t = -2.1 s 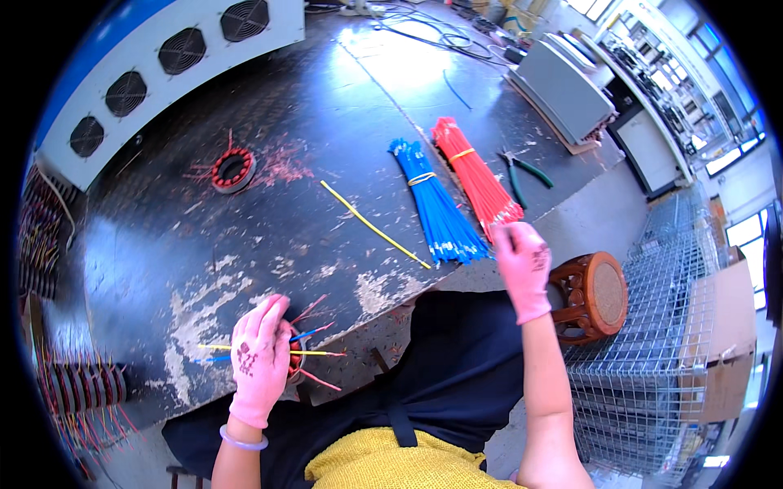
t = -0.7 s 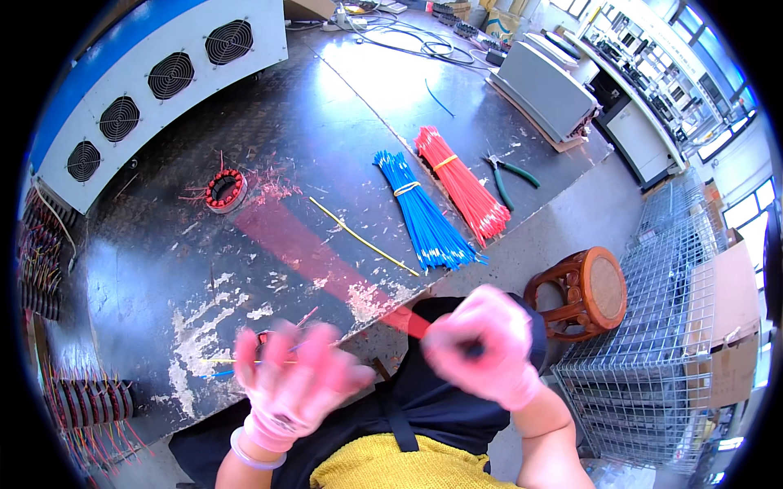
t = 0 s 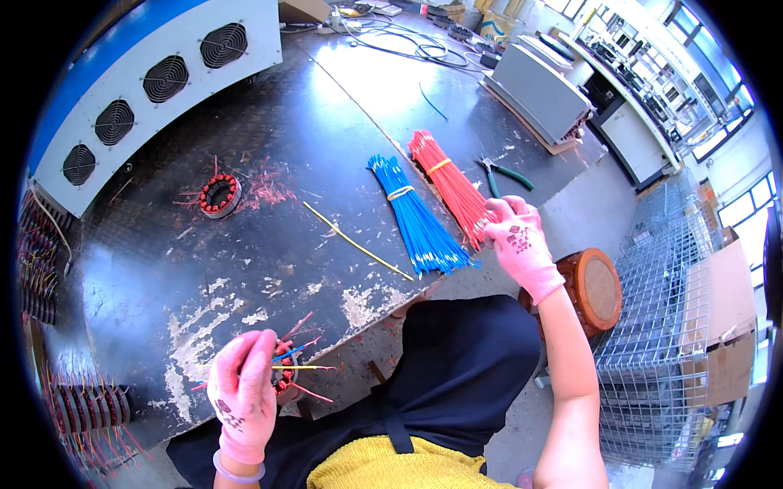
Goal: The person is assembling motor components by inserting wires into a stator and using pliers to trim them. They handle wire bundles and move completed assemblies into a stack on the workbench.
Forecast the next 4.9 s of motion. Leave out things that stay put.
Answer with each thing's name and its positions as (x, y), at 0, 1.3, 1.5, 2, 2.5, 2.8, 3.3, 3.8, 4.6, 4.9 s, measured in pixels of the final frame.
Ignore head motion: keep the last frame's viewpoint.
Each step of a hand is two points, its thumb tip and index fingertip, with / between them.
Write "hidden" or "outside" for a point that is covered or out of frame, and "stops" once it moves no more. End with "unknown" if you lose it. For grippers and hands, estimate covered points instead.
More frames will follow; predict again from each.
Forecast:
single red wire: (232, 374) (246, 364) (246, 364) (245, 366) (246, 365) (247, 365) (240, 353) (239, 357) (251, 360) (249, 360)
left hand: (265, 358)/(269, 334) (281, 343)/(274, 316) (281, 343)/(273, 315) (278, 339)/(271, 316) (279, 339)/(270, 315) (279, 339)/(271, 315) (279, 338)/(273, 317) (280, 340)/(275, 324) (289, 342)/(282, 328) (287, 340)/(280, 326)
right hand: (491, 241)/(485, 237) (315, 341)/(324, 331) (302, 342)/(309, 332) (314, 339)/(314, 312) (306, 349)/(310, 336) (306, 335)/(302, 321) (302, 338)/(299, 332) (306, 345)/(298, 334) (319, 329)/(315, 325) (311, 347)/(307, 335)

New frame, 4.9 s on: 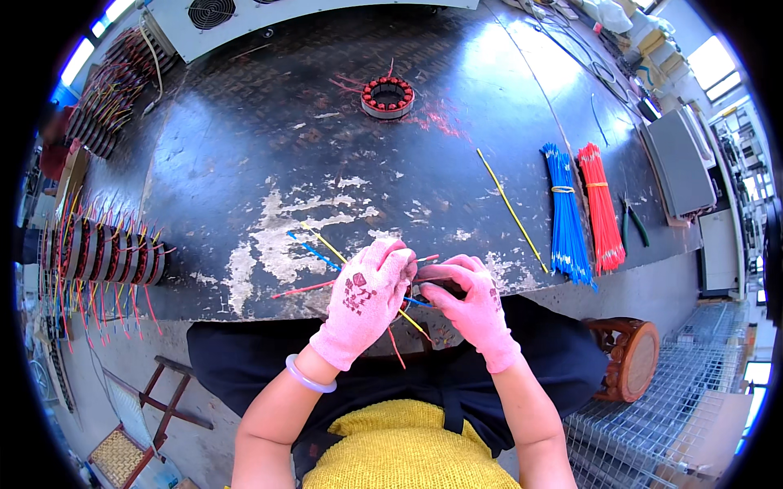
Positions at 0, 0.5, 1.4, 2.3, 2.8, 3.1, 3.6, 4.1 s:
left hand: (407, 274)/(410, 257) (406, 281)/(411, 267) (420, 290)/(422, 278) (417, 291)/(422, 282) (419, 293)/(425, 284) (419, 293)/(426, 285) (421, 297)/(427, 290) (420, 300)/(428, 292)
right hand: (425, 292)/(425, 277) (443, 283)/(442, 273) (433, 270)/(426, 267) (444, 299)/(443, 284) (442, 290)/(451, 277) (440, 291)/(435, 302) (435, 293)/(441, 296) (444, 298)/(438, 311)

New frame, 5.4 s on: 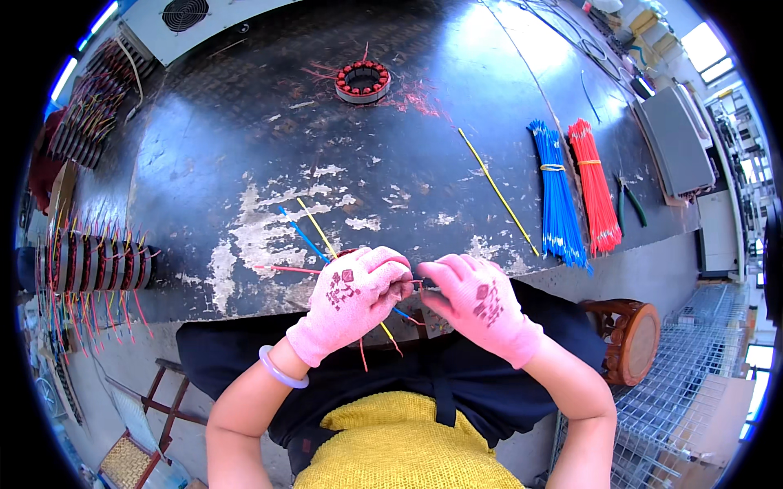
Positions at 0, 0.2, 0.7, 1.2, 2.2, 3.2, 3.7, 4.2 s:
red-wound stator with colored leads: (354, 276) (355, 275) (355, 277) (355, 277) (355, 280) (344, 259) (328, 241) (327, 242)
green-handled cutting pliers: (626, 199) (626, 199) (626, 199) (626, 199) (626, 199) (650, 210) (443, 278) (424, 265)
single red wire: (338, 274) (339, 273) (337, 273) (337, 273) (331, 273) (356, 244) (327, 233) (327, 235)
left hand: (395, 288)/(403, 281) (395, 289)/(405, 282) (396, 291)/(406, 283) (396, 292)/(405, 283) (340, 328)/(374, 249) (345, 300)/(339, 224) (332, 284)/(334, 206) (333, 285)/(337, 206)
right hand: (426, 293)/(426, 274) (418, 287)/(419, 285) (420, 294)/(420, 301) (421, 286)/(417, 294) (426, 281)/(393, 272) (630, 204)/(636, 208) (451, 281)/(424, 294) (426, 263)/(406, 285)

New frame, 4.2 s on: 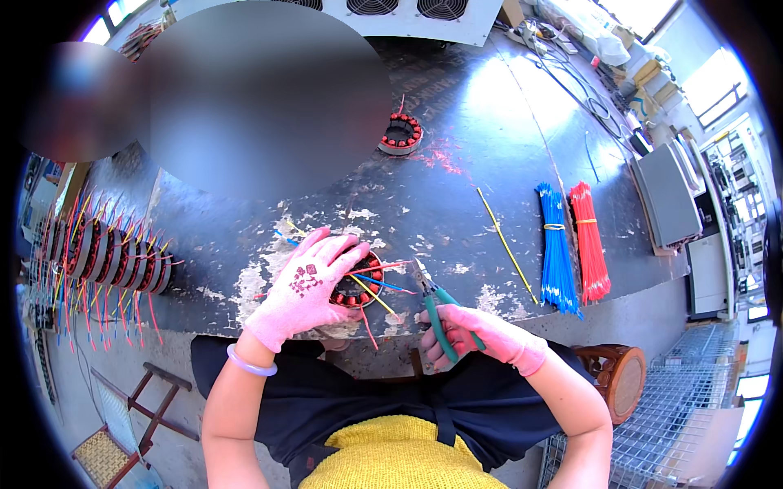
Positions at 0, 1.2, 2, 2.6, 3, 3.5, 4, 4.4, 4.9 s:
red-wound stator with colored leads: (355, 278) (350, 278) (340, 272) (334, 266) (335, 266) (334, 266) (322, 266) (105, 385) (35, 233)
green-handled cutting pliers: (440, 306) (434, 297) (427, 299) (438, 302) (427, 300) (424, 297) (458, 237) (435, 232) (337, 302)
single red wire: (355, 271) (352, 266) (336, 258) (326, 256) (327, 256) (326, 254) hidden hidden hidden
left hand: (355, 318)/(368, 246) (352, 315)/(353, 240) (358, 304)/(333, 235) (363, 290)/(313, 232) (364, 289)/(312, 232) (363, 289)/(312, 232) (349, 295)/(308, 240) (142, 402)/(84, 341) unknown
right hand: (443, 304)/(420, 322) (439, 299)/(421, 312) (429, 296)/(409, 317) (444, 296)/(418, 317) (428, 295)/(409, 317) (420, 294)/(414, 311) (455, 254)/(478, 213) (444, 251)/(457, 211) (373, 304)/(375, 256)

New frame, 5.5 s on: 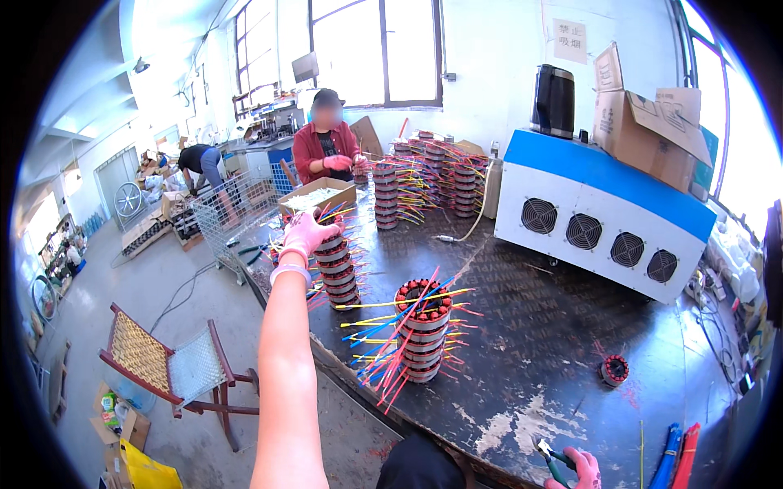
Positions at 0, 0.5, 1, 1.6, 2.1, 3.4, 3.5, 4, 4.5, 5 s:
red-wound stator ring: (614, 369) (614, 369) (614, 369) (614, 369) (607, 365) (565, 467) (576, 465) (573, 464) (557, 476) (560, 480)
green-handled cutting pliers: (554, 461) (551, 462) (679, 462) (696, 462) (697, 470) stops
single yellow wire: (641, 455) (641, 455) (641, 455) (641, 455) (641, 455) (646, 434) (613, 437) (548, 463) (554, 461) (548, 464)
left hand: (340, 228)/(317, 212) (332, 215)/(312, 209) (432, 324)/(432, 270) (578, 413)/(587, 389) (597, 384)/(601, 367) outside/(571, 474) outside/(589, 475) (564, 487)/(582, 478) (570, 465)/(578, 459) (576, 468)/(585, 460)
right hand: (550, 483)/(570, 451) (545, 485)/(566, 451) (671, 467)/(683, 455) (685, 473)/(693, 463) (568, 452)/(575, 420) (641, 477)/(636, 479) (621, 483)/(621, 480) outside/(600, 483) outside (571, 471)/(564, 477)

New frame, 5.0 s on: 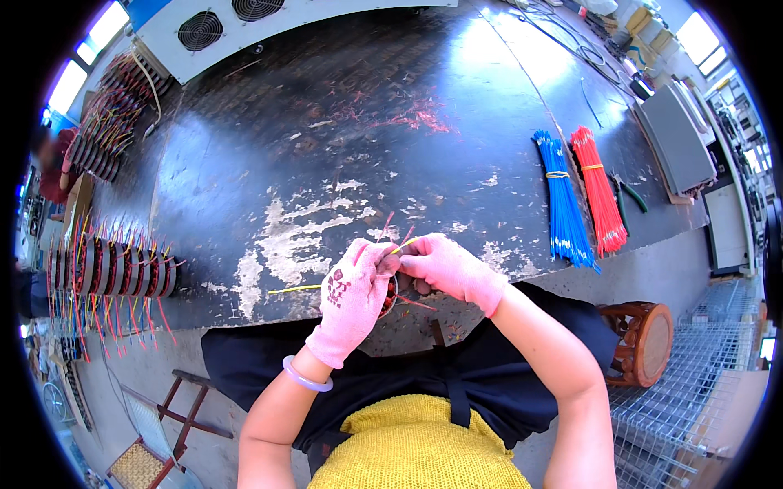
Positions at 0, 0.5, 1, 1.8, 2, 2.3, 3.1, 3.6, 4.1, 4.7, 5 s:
red-wound stator ring: (373, 293) (375, 292) (368, 288) (358, 282) stops
single yellow wire: (343, 279) (344, 278) (346, 284) (364, 281) (364, 282) (362, 283) (362, 284) (360, 286) stops
left hand: (386, 263)/(392, 246) (393, 262)/(393, 244) (403, 282)/(405, 268) (411, 290)/(412, 278) (412, 291)/(415, 279) (407, 292)/(413, 281) (413, 294)/(414, 284) (413, 298)/(413, 288) (410, 300)/(413, 287) (414, 297)/(414, 287) (402, 299)/(411, 288)
right hand: (394, 264)/(397, 273) (406, 269)/(403, 270) (435, 279)/(433, 270) (425, 268)/(424, 273) (434, 287)/(434, 257) (427, 285)/(423, 291) (429, 290)/(434, 276) (427, 288)/(425, 292) (442, 305)/(454, 285) (434, 299)/(434, 283) (443, 309)/(425, 287)

